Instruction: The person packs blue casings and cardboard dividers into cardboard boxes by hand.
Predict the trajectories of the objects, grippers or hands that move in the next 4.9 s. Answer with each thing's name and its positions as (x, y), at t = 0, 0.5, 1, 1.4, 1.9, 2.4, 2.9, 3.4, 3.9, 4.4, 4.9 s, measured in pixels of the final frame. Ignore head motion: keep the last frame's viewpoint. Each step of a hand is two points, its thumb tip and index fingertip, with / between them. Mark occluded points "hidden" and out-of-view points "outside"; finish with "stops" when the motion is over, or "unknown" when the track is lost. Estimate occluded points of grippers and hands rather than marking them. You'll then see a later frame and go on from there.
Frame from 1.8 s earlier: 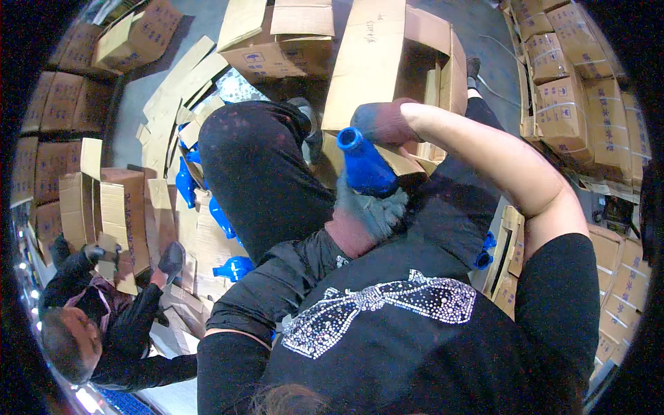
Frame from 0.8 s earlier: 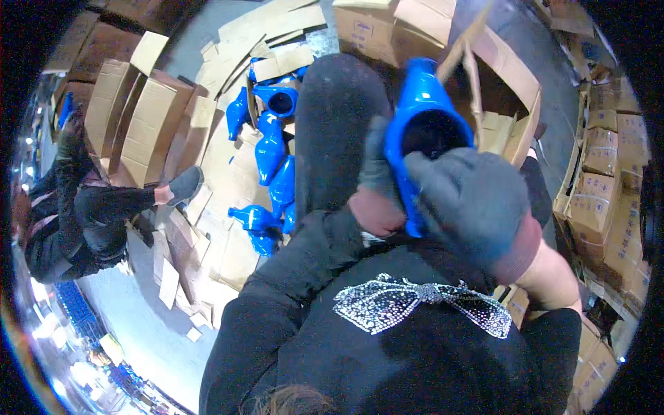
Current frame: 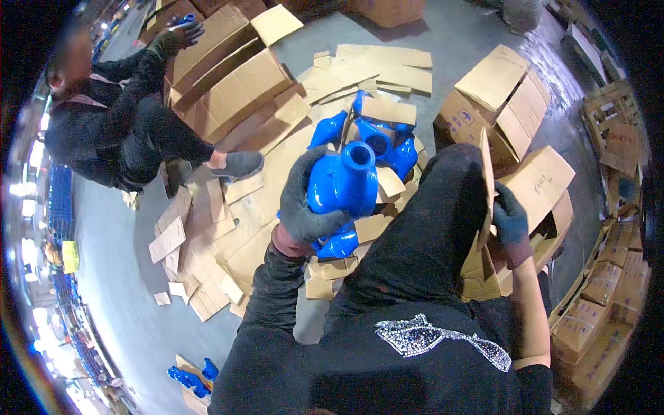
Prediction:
blue casing: (342, 185) (299, 181) (302, 167) (300, 186) hidden hidden hidden hidden hidden hidden hidden
cardboard divider: (486, 192) (415, 197) (391, 215) hidden hidden hidden hidden hidden hidden hidden hidden
cardboard box: (527, 218) (527, 218) (527, 218) (527, 218) (538, 215) (520, 202) (525, 220) (532, 223) stops
blue casing: hidden hidden hidden hidden hidden hidden (528, 215) (545, 255) (544, 255) (546, 253) (525, 220)
left hand: (353, 219)/(321, 151) (315, 201)/(280, 167) (314, 176)/(287, 163) (295, 166)/(280, 158) (548, 238)/(559, 228) (499, 227)/(501, 207) (510, 223)/(517, 200) (519, 273)/(530, 226) (515, 273)/(528, 228) (522, 267)/(529, 230) (501, 175)/(525, 200)
right hand: (492, 201)/(492, 184) (485, 201)/(473, 180) (502, 206)/(490, 187) (563, 226)/(560, 214) (527, 186)/(522, 175) (493, 189)/(491, 189) (529, 212)/(521, 210) (538, 267)/(536, 247) (548, 258)/(541, 254) (551, 260)/(540, 249) (576, 241)/(567, 222)

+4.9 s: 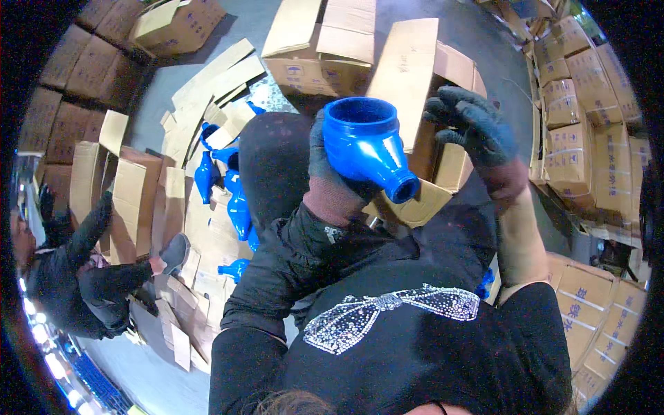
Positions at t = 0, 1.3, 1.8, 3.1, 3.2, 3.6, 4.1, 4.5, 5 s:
cardboard box: (425, 114) (457, 95) outside (209, 53) stops
blue casing: (365, 145) (216, 230) (195, 235) hidden hidden hidden hidden hidden hidden
cardboard box: (320, 47) (320, 47) (320, 47) (326, 26) (336, 30) (315, 36) (311, 30) (344, 38) (392, 85)
left hand: (318, 116)/(374, 111) (230, 222)/(212, 228) (224, 234)/(217, 235) (312, 51)/(299, 39) (301, 42)/(293, 38) (216, 51)/(208, 51) (245, 23)/(233, 31) (286, 37)/(274, 35) (338, 99)/(318, 102)
right hand: (472, 106)/(447, 91) (515, 142)/(514, 142) outside (356, 36)/(350, 19) (391, 34)/(392, 13) (400, 68)/(397, 71) (411, 54)/(402, 56) (418, 66)/(412, 55) (472, 137)/(471, 141)

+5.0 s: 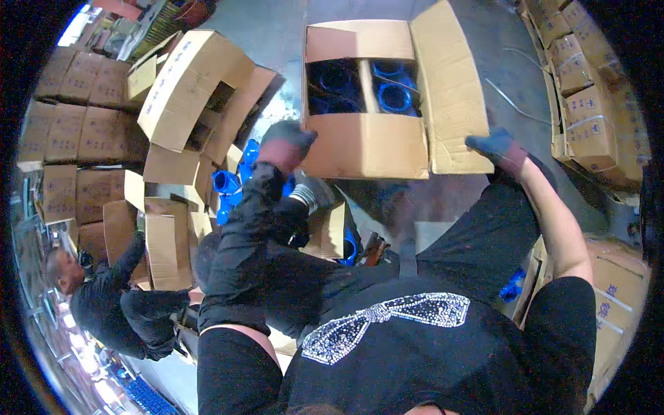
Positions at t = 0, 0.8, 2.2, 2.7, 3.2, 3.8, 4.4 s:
cardboard box: (368, 102) (383, 126) (392, 151) (362, 151) stops
blue casing: (336, 106) (336, 106) (336, 106) (342, 135) (350, 178) (361, 261) (360, 252)
left hand: (312, 137)/(296, 141) (316, 153)/(317, 142) (357, 187)/(353, 173) (386, 186)/(381, 181) (362, 207)/(314, 154) (338, 258)/(376, 238) (343, 233)/(373, 225)
right hand: (466, 141)/(469, 143) (441, 147)/(442, 132) (422, 221)/(424, 213) (389, 176)/(385, 166) (381, 176)/(365, 170) (367, 251)/(368, 242) (374, 241)/(368, 233)

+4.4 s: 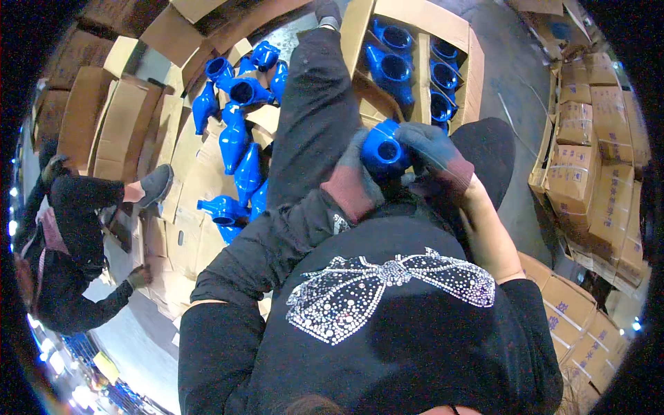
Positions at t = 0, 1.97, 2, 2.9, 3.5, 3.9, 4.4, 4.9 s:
blue casing: (386, 150) (367, 133) (358, 134) (210, 166) (213, 181) (218, 159) (218, 159) hidden
blue casing: (444, 76) (444, 76) (444, 76) (440, 74) (439, 73) (451, 78) (374, 122) (382, 141)
left hand: (369, 129)/(402, 132) (331, 113)/(371, 113) (326, 109)/(367, 109) (227, 161)/(211, 166) (206, 164)/(190, 165) (274, 93)/(268, 78) (376, 127)/(381, 114) (395, 170)/(373, 114)
right hand: (406, 143)/(395, 138) (380, 140)/(374, 131) (380, 143)/(372, 131) (453, 92)/(452, 86) (431, 83)/(433, 79) (468, 75)/(462, 71) (412, 137)/(398, 125) (406, 165)/(390, 145)

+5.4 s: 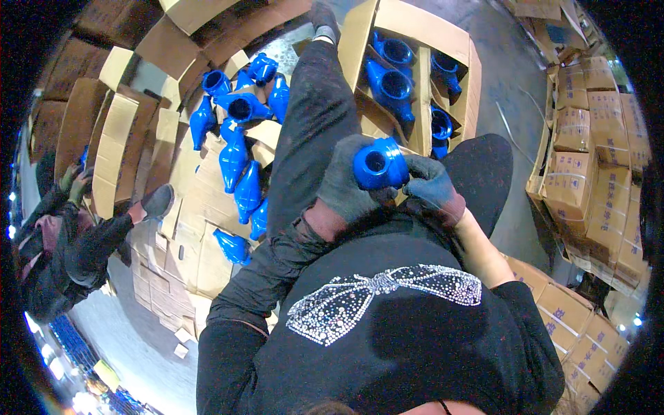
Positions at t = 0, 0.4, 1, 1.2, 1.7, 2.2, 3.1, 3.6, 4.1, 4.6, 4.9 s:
blue casing: (381, 166) (256, 170) (217, 197) (216, 208) (215, 204) (215, 204) (215, 204) (215, 204) hidden hidden hidden
blue casing: (440, 127) (440, 127) (443, 118) (434, 115) (442, 130) (413, 156) (381, 150) (382, 146) (379, 160) (330, 157) (260, 172)
left hand: (397, 194)/(375, 146) (276, 180)/(259, 149) (229, 196)/(208, 199) (203, 214)/(188, 210) (245, 135)/(240, 124) (388, 129)/(389, 116) (360, 131)/(393, 133) (359, 132)/(387, 132) (361, 136)/(386, 131) (305, 130)/(340, 123) (265, 159)/(270, 134)
right hand: (405, 187)/(390, 167) (445, 125)/(436, 111) (440, 137)/(439, 130) (416, 131)/(411, 122) (439, 127)/(437, 121) (435, 146)/(425, 125) (408, 161)/(398, 127) (406, 153)/(399, 130) (403, 159)/(393, 142) (373, 174)/(361, 159) (341, 164)/(325, 146)

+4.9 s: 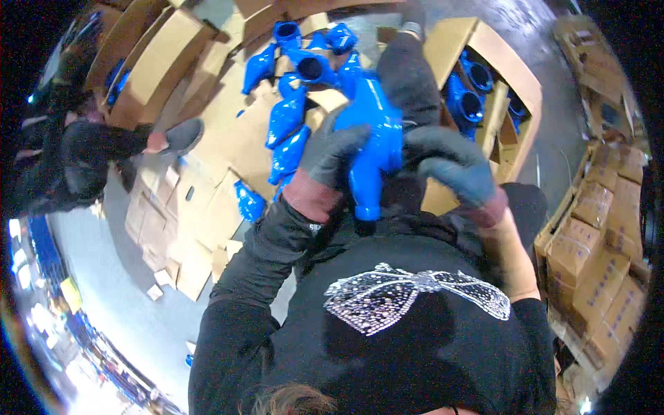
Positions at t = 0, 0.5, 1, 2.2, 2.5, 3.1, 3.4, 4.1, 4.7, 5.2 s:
blue casing: (371, 140) (240, 143) hidden (255, 155) (255, 155) hidden hidden hidden hidden hidden
blue casing: (465, 106) (461, 103) (470, 114) (439, 170) (412, 141) (241, 120) (245, 145) (264, 143) stops
blue casing: (477, 75) (477, 75) (477, 75) (477, 75) (477, 75) (477, 75) (478, 74) (468, 113) (449, 150) (433, 136)
left hand: (358, 127)/(361, 105) (251, 145)/(226, 139) (283, 111)/(271, 97) (442, 206)/(433, 145) (410, 153)/(423, 138) (253, 119)/(243, 119) (255, 143)/(233, 147) (388, 101)/(381, 83) (448, 183)/(444, 123) (442, 173)/(433, 120)
right hand: (431, 163)/(418, 139) (466, 116)/(470, 103) (486, 133)/(480, 129) (444, 208)/(442, 191) (443, 179)/(441, 156) (455, 135)/(451, 123) (480, 99)/(481, 88) (491, 129)/(481, 123) (474, 174)/(459, 154) (469, 162)/(460, 141)

